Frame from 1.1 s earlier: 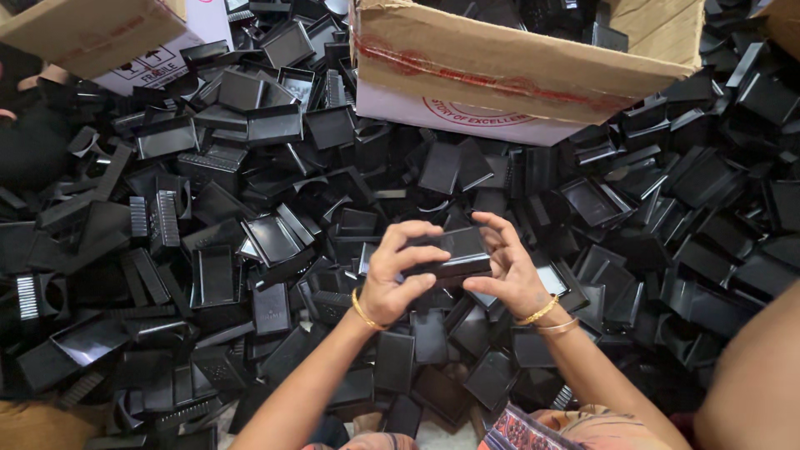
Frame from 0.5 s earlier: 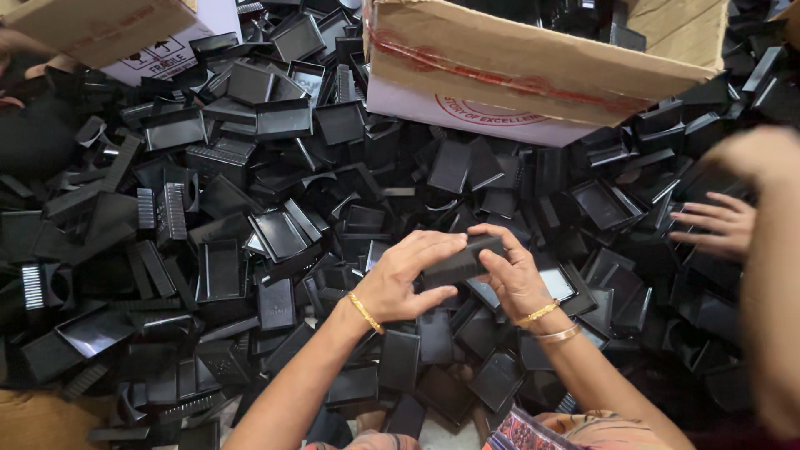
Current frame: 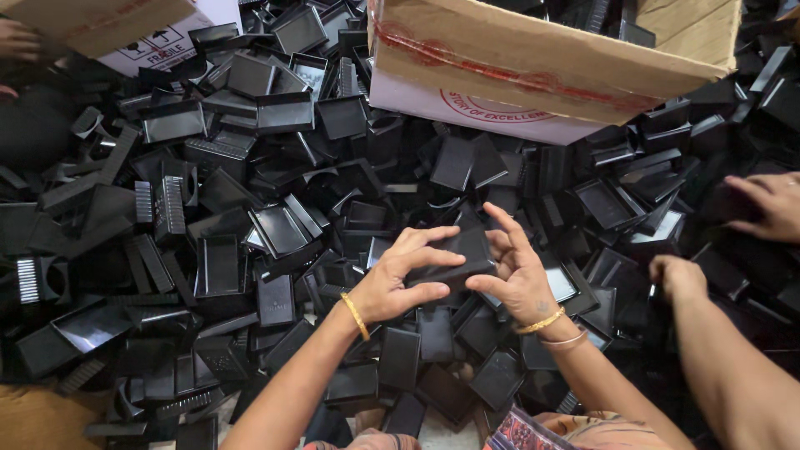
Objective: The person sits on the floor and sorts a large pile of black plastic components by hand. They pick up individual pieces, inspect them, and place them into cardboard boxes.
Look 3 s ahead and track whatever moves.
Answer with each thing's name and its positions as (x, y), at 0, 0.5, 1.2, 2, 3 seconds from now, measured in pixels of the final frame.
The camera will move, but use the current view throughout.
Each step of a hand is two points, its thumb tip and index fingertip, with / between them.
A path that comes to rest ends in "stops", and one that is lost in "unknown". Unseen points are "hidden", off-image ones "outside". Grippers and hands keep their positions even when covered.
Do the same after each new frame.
black plastic case half: hidden hidden (397, 249) (435, 253) hidden
black plastic case half: hidden hidden (477, 264) (451, 247) hidden
left hand: (447, 297)/(460, 261) (427, 265)/(423, 227) (397, 268)/(389, 234) (438, 275)/(432, 233) (435, 273)/(423, 262)
right hand: (469, 287)/(489, 210) (486, 256)/(479, 226) (479, 292)/(477, 249) (453, 275)/(455, 214) (483, 213)/(462, 199)

